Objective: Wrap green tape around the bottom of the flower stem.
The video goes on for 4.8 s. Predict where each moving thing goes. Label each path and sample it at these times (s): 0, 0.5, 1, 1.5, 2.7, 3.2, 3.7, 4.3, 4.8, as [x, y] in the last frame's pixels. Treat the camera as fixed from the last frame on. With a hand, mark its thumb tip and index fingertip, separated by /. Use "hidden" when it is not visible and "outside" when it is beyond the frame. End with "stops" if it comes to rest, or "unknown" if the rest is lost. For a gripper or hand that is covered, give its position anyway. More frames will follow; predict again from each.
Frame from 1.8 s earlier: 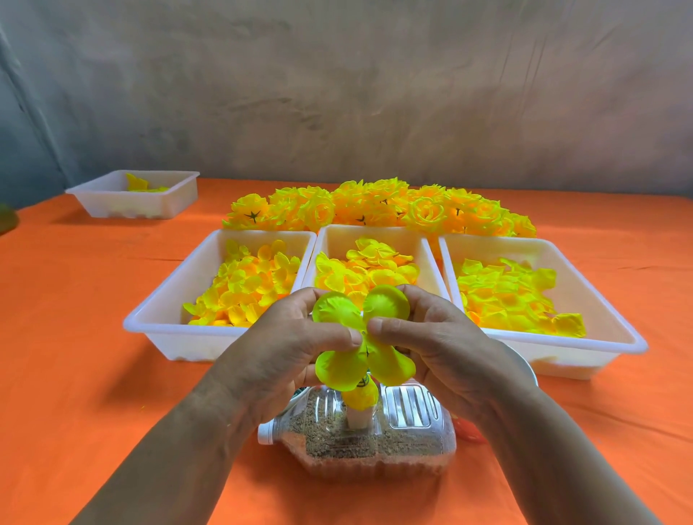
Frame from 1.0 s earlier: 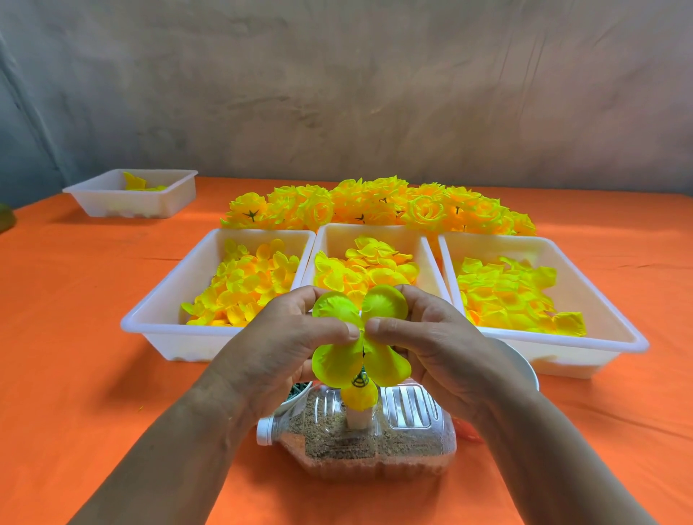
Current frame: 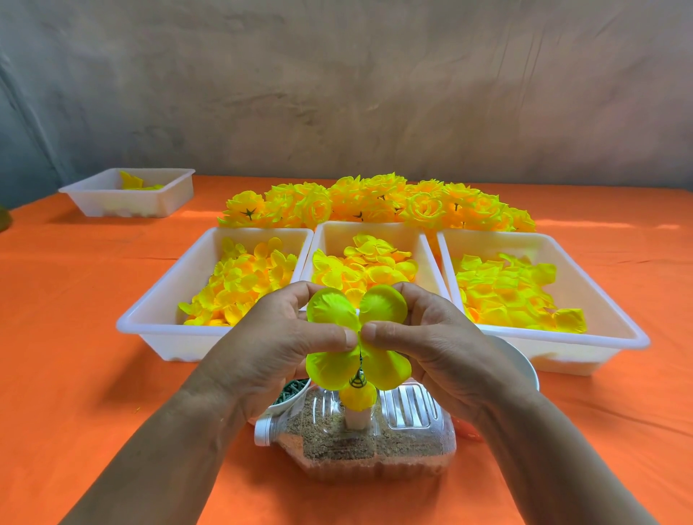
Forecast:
yellow rounded four-petal layer: [358, 337] [357, 337] [355, 336] [355, 337] [356, 375] [357, 381] [356, 389] [360, 402] [358, 392]
left hand: [354, 346]/[350, 305] [356, 345]/[349, 302] [355, 343]/[349, 299] [354, 342]/[351, 303] [352, 382]/[365, 351] [353, 388]/[362, 360] [373, 385]/[375, 344] [378, 410]/[386, 373] [363, 289]/[360, 290]
right hand: [361, 334]/[355, 304] [359, 338]/[358, 306] [361, 335]/[361, 308] [359, 335]/[360, 306] [359, 370]/[355, 342] [357, 374]/[362, 349] [386, 339]/[390, 335] [382, 287]/[380, 293] [393, 259]/[388, 246]

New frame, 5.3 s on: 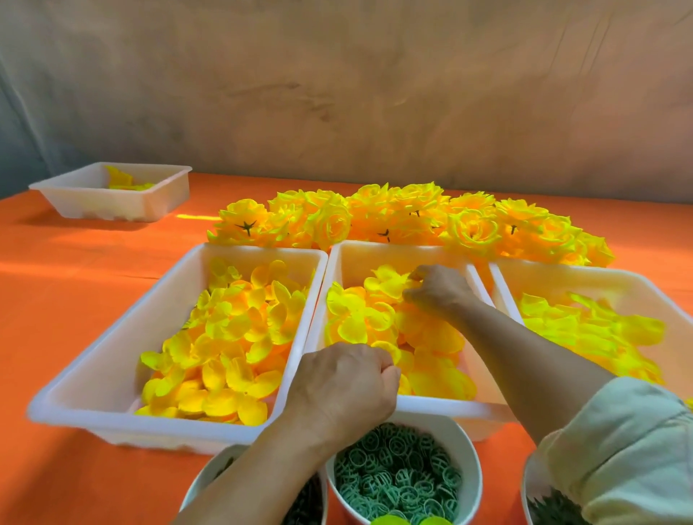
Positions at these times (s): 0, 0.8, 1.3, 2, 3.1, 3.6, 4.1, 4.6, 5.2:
yellow rounded four-petal layer: hidden [443, 298] [398, 360] [452, 491] outside outside outside outside outside
left hand: [395, 358]/[385, 368] [382, 320]/[395, 348] [418, 304]/[407, 322] outside/[436, 358] outside outside outside outside outside
right hand: [408, 290]/[411, 277] [449, 298]/[441, 314] [429, 354]/[408, 315] [480, 459]/[485, 366] [460, 523]/[454, 461] outside outside outside outside

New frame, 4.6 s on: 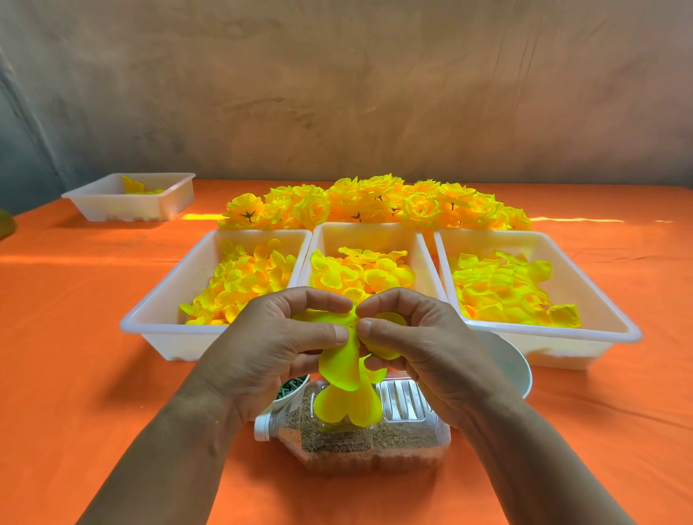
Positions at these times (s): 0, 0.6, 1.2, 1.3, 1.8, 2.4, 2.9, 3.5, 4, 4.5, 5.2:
yellow rounded four-petal layer: [351, 337] [351, 335] [351, 337] [351, 337] [351, 336] [351, 336] [351, 336] [350, 338] [349, 340] [349, 339] [350, 362]
left hand: [349, 338]/[356, 309] [344, 337]/[353, 305] [346, 339]/[356, 310] [346, 340]/[356, 309] [346, 339]/[356, 311] [350, 352]/[356, 311] [346, 332]/[356, 309] [342, 334]/[354, 307] [342, 336]/[353, 314] [335, 335]/[347, 312] [349, 362]/[355, 337]
right hand: [353, 327]/[356, 318] [351, 324]/[357, 316] [354, 326]/[357, 317] [353, 325]/[357, 316] [351, 324]/[354, 318] [350, 325]/[355, 319] [354, 321]/[355, 316] [353, 324]/[355, 319] [351, 326]/[355, 320] [352, 326]/[355, 320] [357, 342]/[356, 341]

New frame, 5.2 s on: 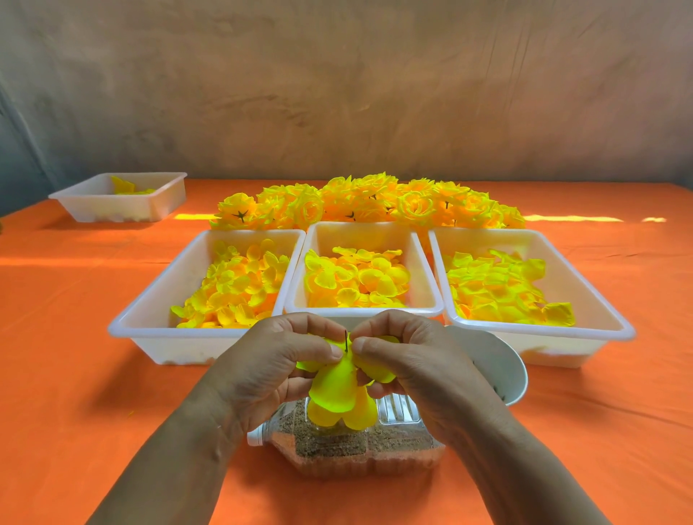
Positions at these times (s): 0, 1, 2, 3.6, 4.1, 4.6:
yellow rounded four-petal layer: [344, 366] [347, 385] [348, 386] [347, 385] [344, 384] [341, 404]
left hand: [343, 366]/[349, 340] [341, 373]/[345, 357] [288, 389]/[323, 354] unknown
right hand: [351, 344]/[350, 344] [359, 375]/[360, 370] [366, 355]/[365, 352] [362, 344]/[361, 339] [372, 337]/[363, 336] [321, 384]/[330, 394]

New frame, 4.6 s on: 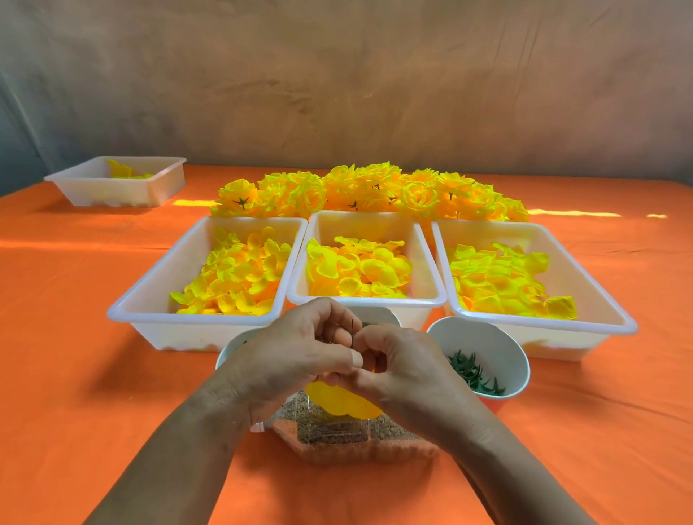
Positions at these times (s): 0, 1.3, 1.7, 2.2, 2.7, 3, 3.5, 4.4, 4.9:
yellow rounded four-petal layer: [344, 392] [359, 382] stops
yellow-green pointed four-petal layer: hidden hidden hidden hidden [478, 234] [434, 269] [417, 288] [381, 322] [395, 320]
left hand: [358, 368]/[366, 335] [391, 369]/[386, 376] [391, 369]/[384, 374] [390, 370]/[385, 370] [391, 366]/[380, 371] [390, 365]/[378, 369] [390, 364]/[380, 370] [386, 358]/[370, 368] [390, 358]/[389, 359]
right hand: [325, 372]/[334, 382] [479, 272]/[475, 252] [479, 274]/[479, 268] [481, 238]/[479, 239] [480, 226]/[466, 225] [431, 260]/[422, 256] [423, 277]/[385, 280] [380, 322]/[366, 311] [439, 264]/[365, 297]

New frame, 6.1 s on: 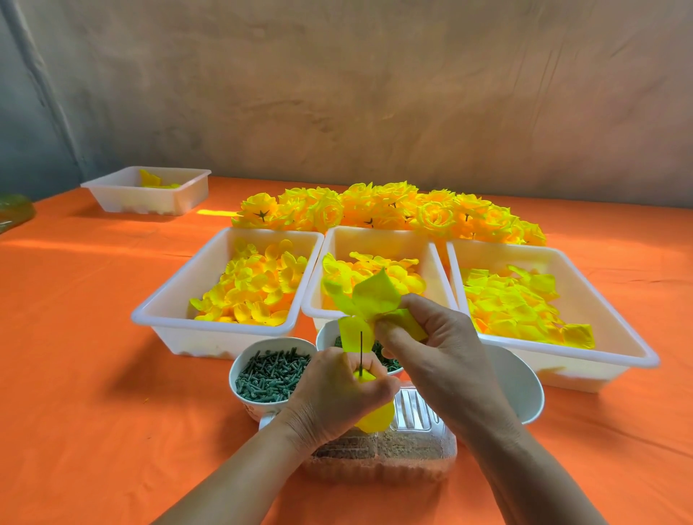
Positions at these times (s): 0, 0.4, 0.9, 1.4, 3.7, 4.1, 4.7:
yellow rounded four-petal layer: [370, 396] [371, 399] [370, 400] [371, 399] [373, 418] [365, 413] [365, 413]
yellow-green pointed four-petal layer: [371, 303] [361, 326] [364, 320] [363, 320] [357, 360] [359, 368] [364, 369]
left hand: [393, 380]/[384, 396] [396, 378]/[386, 399] [397, 380]/[392, 400] [400, 379]/[388, 397] [396, 396]/[389, 382] [346, 408]/[360, 338] [343, 341]/[338, 328]
right hand: [376, 323]/[374, 330] [375, 334]/[374, 345] [376, 345]/[368, 340] [377, 338]/[373, 340] [398, 353]/[376, 345] [397, 380]/[376, 358] [393, 382]/[394, 337]

